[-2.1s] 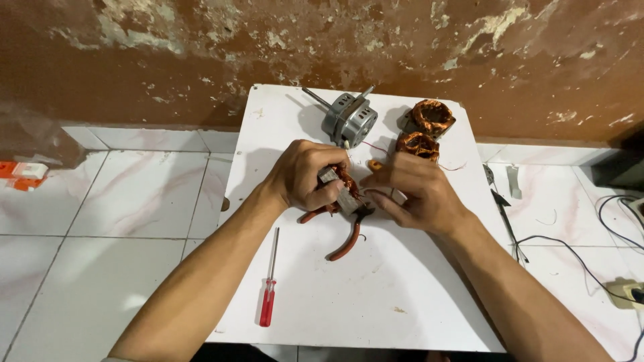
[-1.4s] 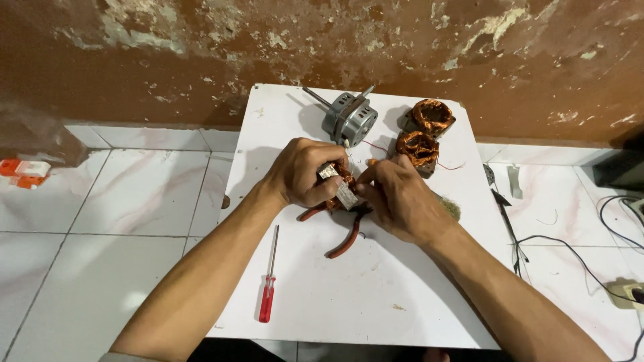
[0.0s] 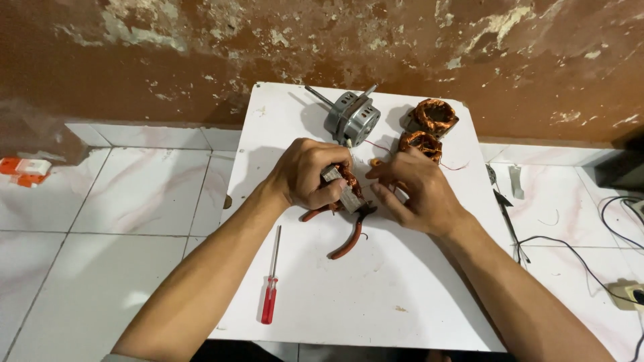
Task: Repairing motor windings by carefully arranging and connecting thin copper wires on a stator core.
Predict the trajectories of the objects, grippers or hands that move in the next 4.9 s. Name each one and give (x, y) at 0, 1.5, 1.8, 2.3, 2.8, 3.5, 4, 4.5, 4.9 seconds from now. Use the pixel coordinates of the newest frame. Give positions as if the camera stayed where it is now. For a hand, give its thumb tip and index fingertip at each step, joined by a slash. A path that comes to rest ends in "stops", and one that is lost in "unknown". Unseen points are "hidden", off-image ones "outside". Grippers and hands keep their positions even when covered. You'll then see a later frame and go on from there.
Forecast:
right hand: (374, 184)/(371, 178) (363, 185)/(364, 186) (378, 174)/(383, 187) (364, 188)/(363, 187) (370, 182)/(380, 200) (358, 185)/(366, 185) (372, 179)/(382, 190) (365, 184)/(364, 186) (375, 176)/(385, 189)

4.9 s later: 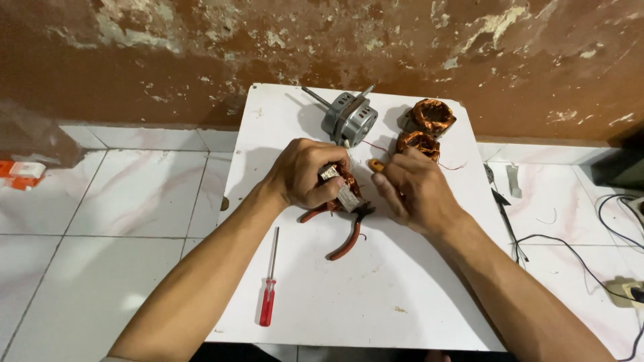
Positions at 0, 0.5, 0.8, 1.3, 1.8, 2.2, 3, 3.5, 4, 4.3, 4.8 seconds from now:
left hand: (346, 186)/(336, 177) (347, 184)/(337, 177) (346, 183)/(337, 176) (345, 180)/(336, 173) (346, 180)/(335, 171) (345, 181)/(334, 176) (344, 179)/(329, 174) (343, 177)/(329, 172) stops
right hand: (373, 178)/(383, 191) (364, 186)/(362, 184) (361, 185)/(368, 185) (366, 189)/(361, 186) (376, 174)/(374, 189) (367, 202)/(369, 196) (368, 190)/(369, 189) (364, 180)/(359, 182) (363, 179)/(365, 180) (366, 180)/(364, 181) (387, 166)/(380, 186)

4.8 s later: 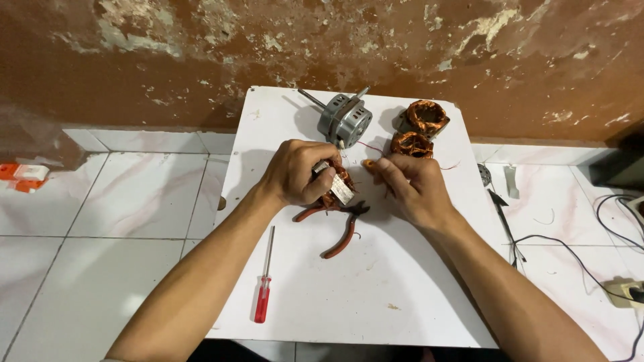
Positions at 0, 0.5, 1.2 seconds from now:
right hand: (381, 165)/(375, 185) (362, 185)/(354, 181) (368, 174)/(367, 178)

